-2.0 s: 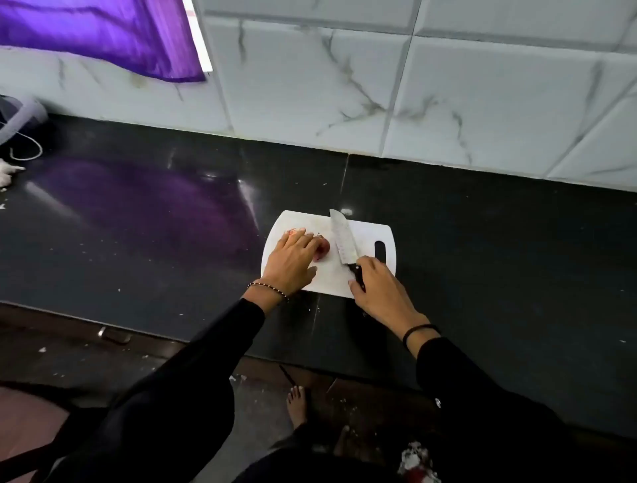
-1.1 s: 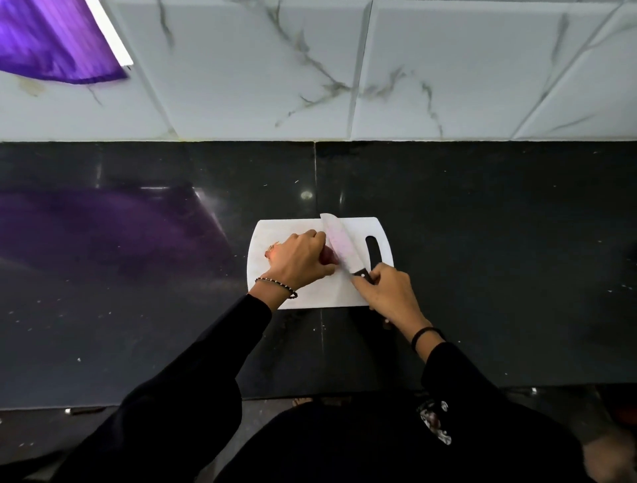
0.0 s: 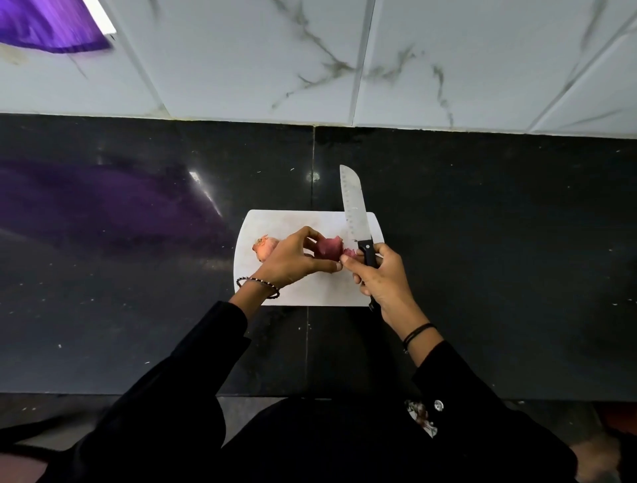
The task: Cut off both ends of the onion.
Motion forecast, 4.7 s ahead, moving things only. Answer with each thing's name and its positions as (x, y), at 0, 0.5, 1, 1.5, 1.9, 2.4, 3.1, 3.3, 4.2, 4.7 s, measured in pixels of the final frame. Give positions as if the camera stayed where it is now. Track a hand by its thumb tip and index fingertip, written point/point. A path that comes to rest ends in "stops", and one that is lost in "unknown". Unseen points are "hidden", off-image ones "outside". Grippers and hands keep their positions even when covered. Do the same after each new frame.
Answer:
kitchen knife with black handle: (361, 229) (376, 239) (366, 256) (366, 278) (358, 275) (355, 273) (346, 250) (347, 244) (349, 249) (353, 267)
right hand: (342, 255)/(353, 250) (357, 259)/(371, 258) (369, 273)/(373, 286) (365, 295)/(367, 299) (356, 293)/(361, 295) (357, 287)/(356, 297) (347, 267)/(353, 267) (348, 256)/(349, 269) (351, 264)/(349, 275) (350, 280)/(346, 291)

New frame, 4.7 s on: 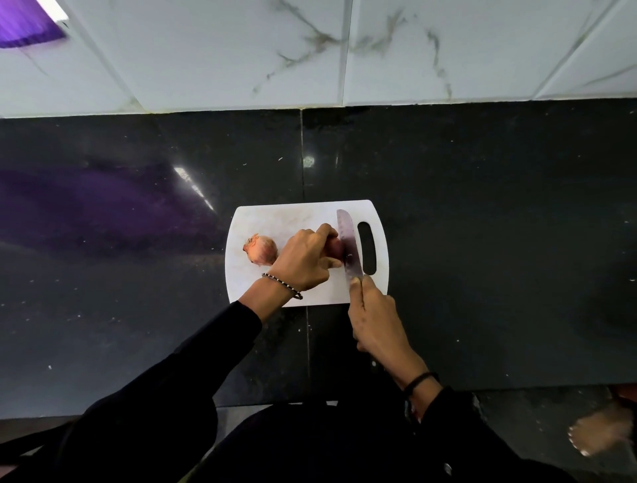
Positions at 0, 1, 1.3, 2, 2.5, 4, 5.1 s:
kitchen knife with black handle: (352, 262) (343, 248) (342, 249) (340, 274) (341, 273) (337, 265) (339, 260)
dark red onion: (334, 247) (333, 249) (332, 249) (323, 247) (318, 251) (316, 266) (326, 270)
left hand: (334, 258)/(332, 232) (329, 260)/(331, 233) (333, 260)/(331, 232) (325, 259)/(319, 231) (322, 265)/(313, 238) (324, 282)/(319, 246) (321, 290)/(324, 254)
right hand: (350, 277)/(346, 289) (343, 269)/(344, 275) (342, 269)/(343, 273) (340, 298)/(345, 305) (349, 298)/(352, 304) (340, 285)/(342, 298) (343, 284)/(348, 292)

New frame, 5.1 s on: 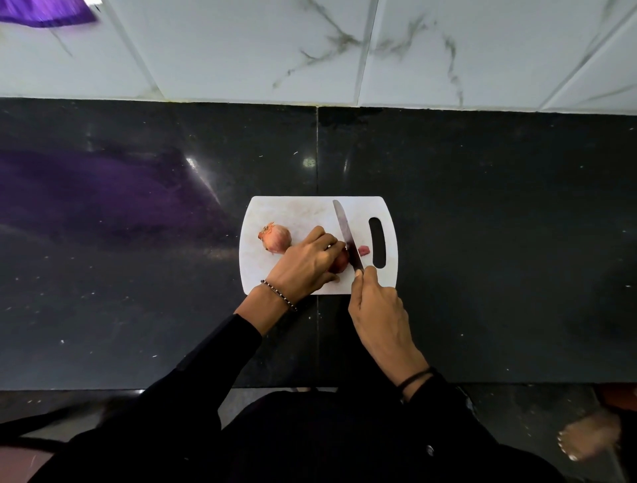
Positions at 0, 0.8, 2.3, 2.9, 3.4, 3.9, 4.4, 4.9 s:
kitchen knife with black handle: (352, 251) (353, 254) (352, 258) (350, 259) (351, 258) (351, 258) (365, 259) (388, 257)
dark red onion: (338, 261) (343, 263) (330, 262) (325, 256) (316, 256) (318, 256) (308, 250) (321, 251)
ragged onion trimming: hidden hidden hidden (341, 256) (341, 256) (341, 256) (351, 256) (372, 256)
left hand: (332, 280)/(336, 245) (337, 280)/(341, 250) (329, 279)/(337, 246) (324, 272)/(336, 243) (315, 274)/(324, 245) (322, 272)/(327, 242) (320, 268)/(314, 232) (325, 272)/(322, 239)
right hand: (356, 274)/(359, 282) (354, 282)/(357, 289) (354, 279)/(356, 285) (354, 281)/(356, 286) (354, 278)/(358, 286) (353, 281)/(357, 288) (370, 278)/(372, 287) (386, 272)/(382, 292)

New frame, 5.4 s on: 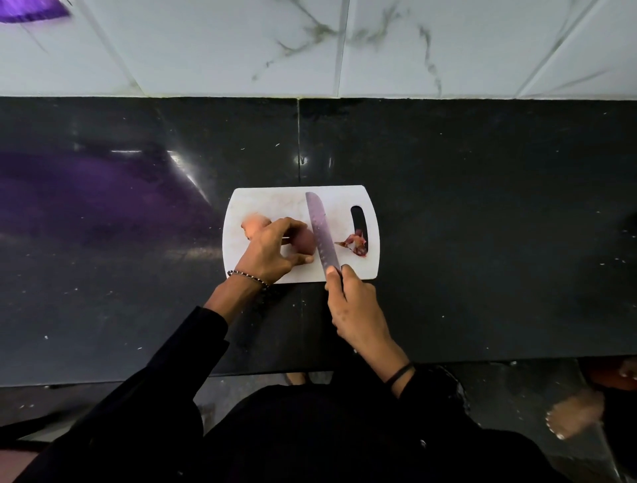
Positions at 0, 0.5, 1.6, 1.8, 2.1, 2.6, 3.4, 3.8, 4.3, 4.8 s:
kitchen knife with black handle: (326, 251) (321, 246) (321, 240) (326, 240) (326, 249) (315, 247) (316, 246) (311, 239) (311, 233) (308, 227)
left hand: (311, 258)/(304, 227) (308, 257)/(303, 228) (310, 248)/(306, 223) (315, 248)/(312, 222) (311, 250)/(307, 224) (303, 247)/(297, 228) (305, 238)/(297, 232) (301, 240)/(297, 234) (300, 246)/(296, 238) (302, 242)/(299, 233)
right hand: (329, 265)/(326, 282) (323, 270)/(327, 273) (320, 268)/(324, 272) (325, 263)/(326, 265) (326, 269)/(326, 280) (320, 276)/(325, 276) (319, 275)/(324, 276) (319, 269)/(319, 269) (321, 262)/(320, 261) (318, 251)/(318, 228)

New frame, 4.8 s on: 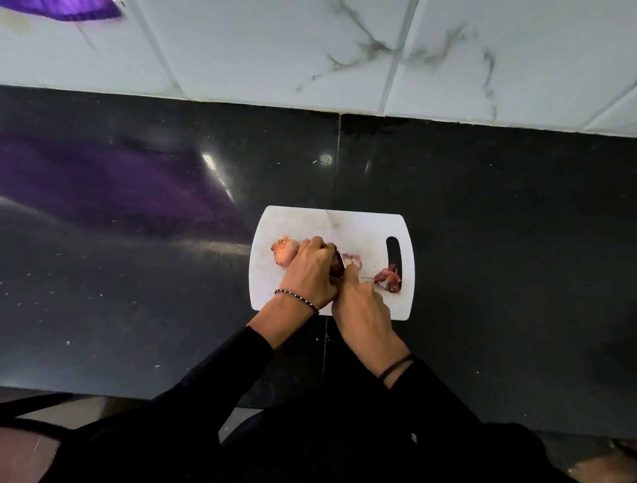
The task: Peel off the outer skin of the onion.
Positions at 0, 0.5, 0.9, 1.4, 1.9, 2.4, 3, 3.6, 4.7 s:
kitchen knife with black handle: (340, 258) (364, 268) (372, 275) (384, 251) (386, 250) (397, 275) (407, 263) (434, 260) (378, 284)
dark red onion: (335, 264) (329, 263) (331, 275) (334, 275) (337, 275) (346, 278) (356, 271) (370, 284) (338, 264)
onion root end with skin strip: (352, 261) (352, 261) (352, 261) (353, 262) (358, 265) (369, 268) (381, 257) (399, 264) (400, 277)
left hand: (333, 274)/(330, 263) (337, 275)/(330, 242) (346, 294)/(335, 263) (347, 293)/(336, 258) (350, 289)/(343, 256) (358, 297)/(350, 257) (368, 292)/(359, 255) (382, 303)/(376, 267) (358, 270)/(334, 251)
right hand: (349, 286)/(351, 260) (363, 286)/(362, 293) (359, 289)/(371, 291) (349, 265)/(377, 253) (355, 266)/(376, 256) (363, 278)/(379, 282) (375, 271)/(383, 269) (407, 261)/(408, 263) (381, 296)/(381, 302)

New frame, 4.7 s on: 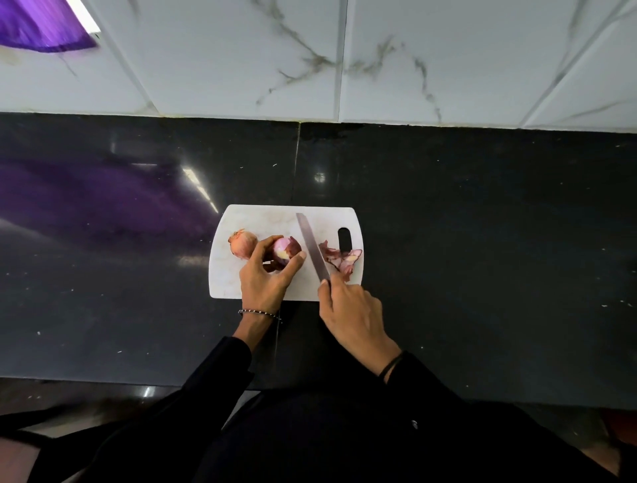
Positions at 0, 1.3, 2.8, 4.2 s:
kitchen knife with black handle: (320, 265) (370, 285) (344, 297) (344, 297)
dark red onion: (286, 250) (315, 267) (328, 260) (325, 249)
onion root end with skin strip: (345, 261) (408, 254) stops
left hand: (303, 254)/(283, 239) (333, 277)/(314, 255) (333, 265)/(330, 249) (315, 239)/(329, 244)
right hand: (324, 276)/(328, 284) (369, 293)/(373, 307) (332, 252)/(337, 253) (354, 242)/(351, 238)

